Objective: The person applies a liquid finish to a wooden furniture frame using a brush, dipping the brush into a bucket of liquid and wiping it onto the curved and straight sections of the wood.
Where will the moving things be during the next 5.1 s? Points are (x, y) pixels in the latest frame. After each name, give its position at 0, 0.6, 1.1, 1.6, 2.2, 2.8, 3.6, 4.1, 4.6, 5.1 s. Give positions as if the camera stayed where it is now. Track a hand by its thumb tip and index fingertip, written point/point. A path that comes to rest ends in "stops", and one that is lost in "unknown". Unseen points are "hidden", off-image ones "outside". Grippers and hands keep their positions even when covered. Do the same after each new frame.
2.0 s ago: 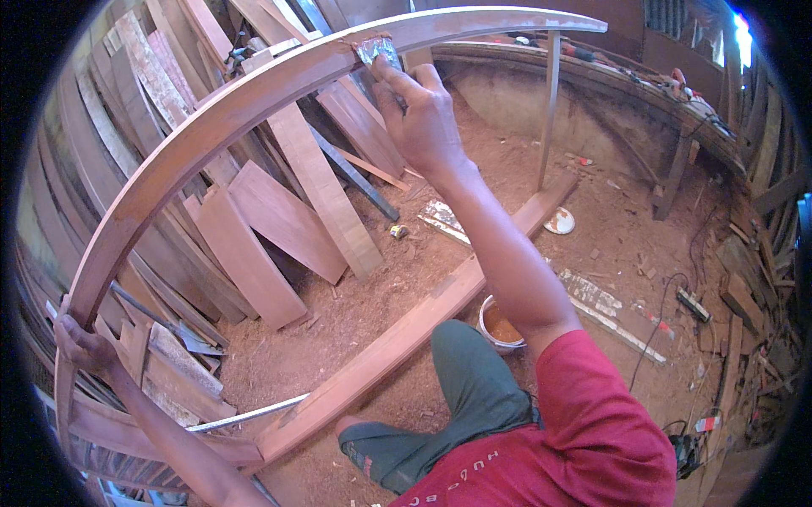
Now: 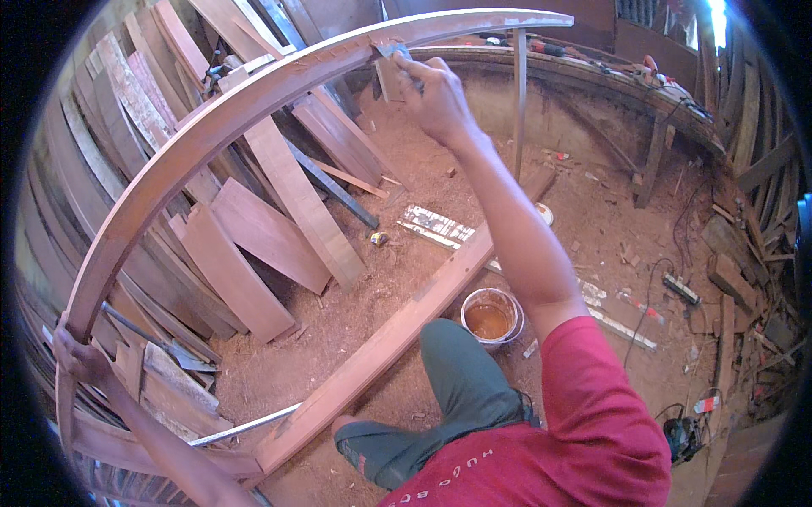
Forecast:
metal putty knife with wooden handle: (402, 63) (386, 88) (289, 167) (433, 303) (420, 290) (325, 333) (239, 381) (201, 358) (91, 347) (95, 331)
left hand: (61, 331)/(62, 315) (70, 315)/(62, 310) (66, 318)/(66, 298) (68, 330)/(61, 317) (57, 336)/(62, 326) (52, 355)/(54, 344) (64, 386)/(62, 383) (60, 384)/(61, 379) (58, 386)/(59, 385) (57, 387)/(59, 386)
right hand: (401, 73)/(399, 50) (364, 57)/(374, 54) (253, 136)/(268, 137) (425, 287)/(414, 283) (414, 280)/(407, 279) (320, 320)/(314, 318) (230, 377)/(232, 358) (196, 366)/(194, 333) (102, 362)/(83, 337) (109, 349)/(89, 325)

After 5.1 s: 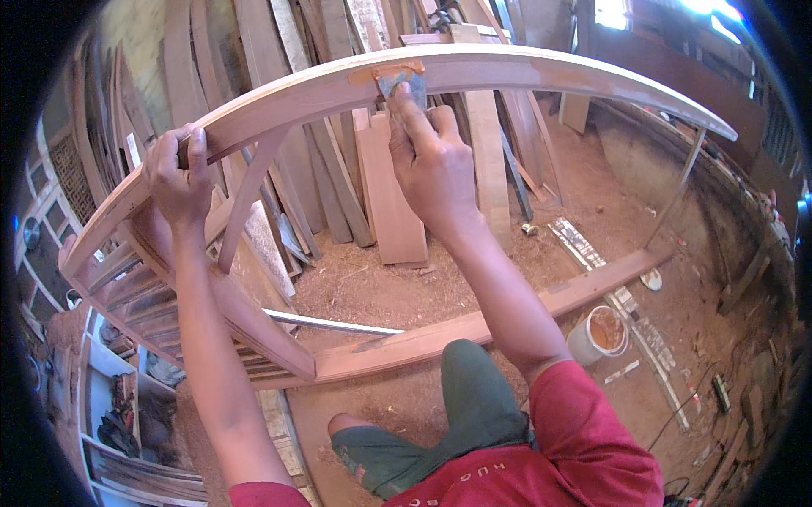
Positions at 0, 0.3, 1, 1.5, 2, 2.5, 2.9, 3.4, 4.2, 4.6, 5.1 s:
metal putty knife with wooden handle: (403, 101) (421, 99) (460, 101) (489, 90) (519, 90) (526, 90) (399, 85) (523, 75) (606, 286) (603, 328) (595, 330)
left hand: (197, 128)/(191, 133) (194, 129)/(190, 135) (193, 131)/(190, 128) (191, 133)/(181, 112) (189, 133)/(174, 111) (195, 131)/(168, 109) (186, 135)/(178, 118) (163, 140)/(178, 127) (206, 155)/(202, 143) (266, 224)/(264, 216) (273, 246)/(270, 240)
right hand: (399, 132)/(403, 90) (415, 128)/(421, 88) (454, 122)/(460, 83) (483, 113)/(492, 79) (508, 108)/(515, 77) (526, 107)/(521, 74) (415, 101)/(398, 87) (550, 96)/(504, 74) (611, 278)/(605, 278) (608, 330)/(607, 330) (592, 335)/(591, 338)

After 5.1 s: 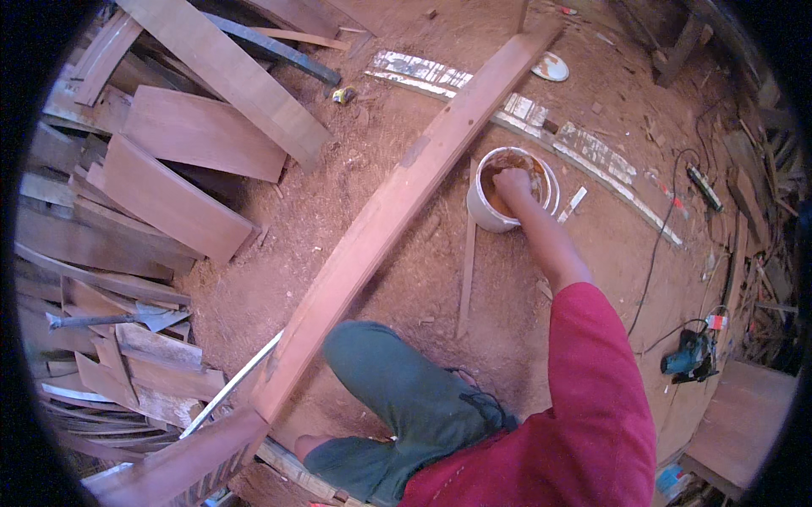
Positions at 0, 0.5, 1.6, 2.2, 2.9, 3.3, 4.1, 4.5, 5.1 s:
metal putty knife with wooden handle: (502, 172) (513, 172) (506, 175) (525, 185) (495, 151) (129, 388) hidden hidden hidden
left hand: (128, 459)/(124, 448) (130, 464)/(126, 453) (121, 463)/(118, 451) (108, 456)/(105, 442) unknown
right hand: (501, 183)/(502, 185) (515, 187)/(516, 185) (501, 182)/(505, 185) (526, 182)/(525, 184) (501, 143)/(492, 131) (127, 405)/(127, 363) unknown

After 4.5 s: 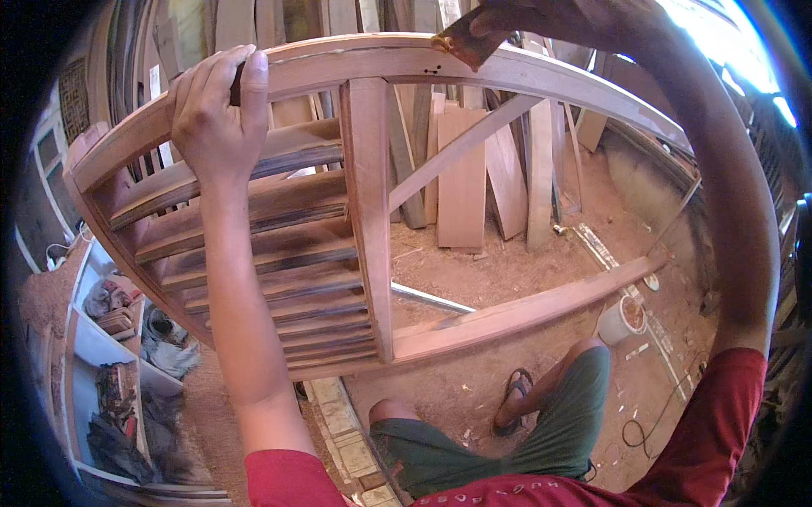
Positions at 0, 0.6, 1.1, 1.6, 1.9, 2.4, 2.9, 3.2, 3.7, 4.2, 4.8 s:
metal putty knife with wooden handle: (480, 33) (446, 29) (453, 35) (508, 40) (524, 46) (437, 39) (564, 74) (653, 83) (586, 68) (584, 66) (600, 81)
left hand: (258, 54)/(252, 48) (270, 50)/(259, 48) (268, 52)/(255, 47) (253, 54)/(245, 46) (249, 55)/(240, 48) (265, 52)/(254, 47) (254, 53)/(244, 45) (244, 56)/(244, 42) (238, 62)/(240, 43) (238, 63)/(240, 45) (230, 65)/(233, 44)
right hand: (496, 13)/(535, 6) (462, 5)/outside (467, 16)/outside (510, 29)/(541, 12) (526, 40)/(554, 26) (480, 61)/(441, 25) (602, 98)/(564, 72) (673, 98)/(661, 76) (602, 50)/(616, 48) (592, 44)/(610, 37) (611, 65)/(623, 53)

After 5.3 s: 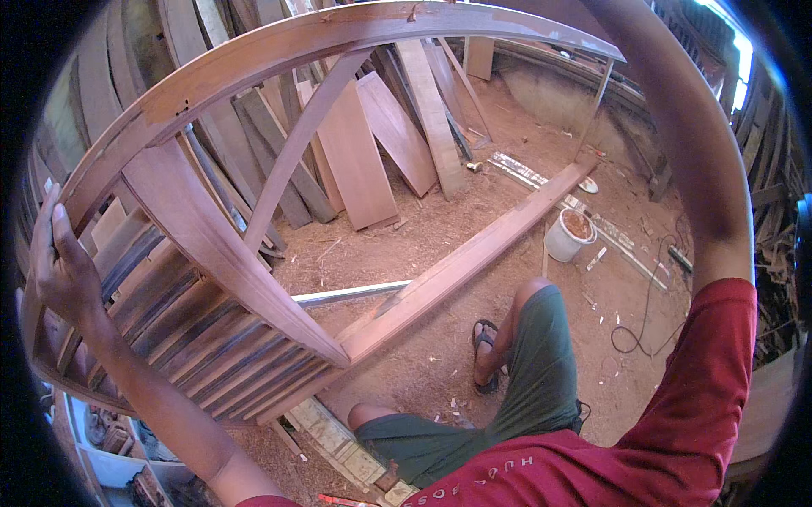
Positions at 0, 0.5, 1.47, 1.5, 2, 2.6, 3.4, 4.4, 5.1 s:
metal putty knife with wooden handle: (412, 9) (420, 14) outside outside (488, 0) (478, 7) (361, 5) (505, 14) (361, 87)
left hand: (54, 212)/(53, 186) (53, 215)/(51, 190) (56, 216)/(53, 190) (55, 218)/(52, 193) (56, 217)/(52, 195) (57, 217)/(51, 197) (54, 221)/(49, 198) (53, 235)/(49, 200) (60, 221)/(54, 190)
right hand: outside (438, 7)/outside outside outside outside outside (389, 7)/outside (540, 27)/(501, 8) (372, 127)/(374, 73)

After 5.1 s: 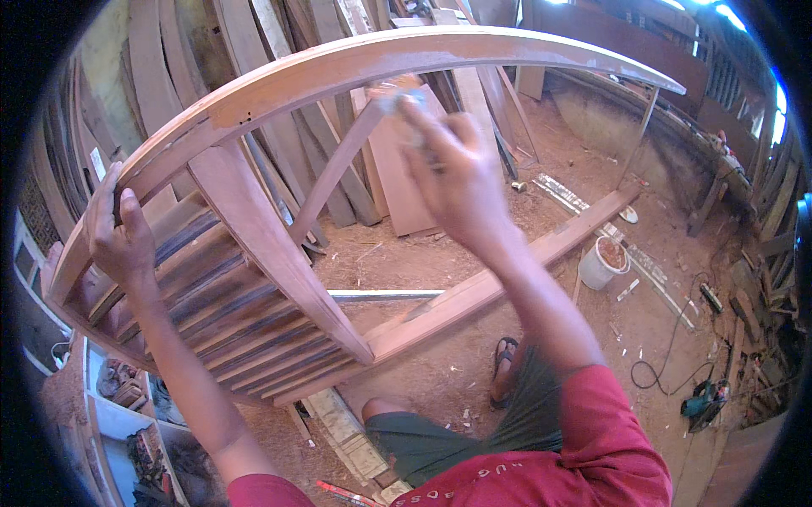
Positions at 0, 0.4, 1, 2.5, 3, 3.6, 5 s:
metal putty knife with wooden handle: (409, 114) (363, 115) (467, 80) (482, 73) (530, 72) (515, 99) (479, 351)
left hand: (128, 189)/(124, 161) (131, 181)/(126, 157) (131, 185)/(126, 158) (128, 189)/(121, 160) (129, 188)/(121, 159) (135, 188)/(127, 158) (143, 179)/(134, 149)
right hand: (417, 150)/(420, 102) (365, 152)/(370, 107) (473, 104)/(467, 71) (470, 93)/(481, 66) (523, 84)/(535, 64) (518, 61)/(525, 65) (466, 333)/(456, 331)

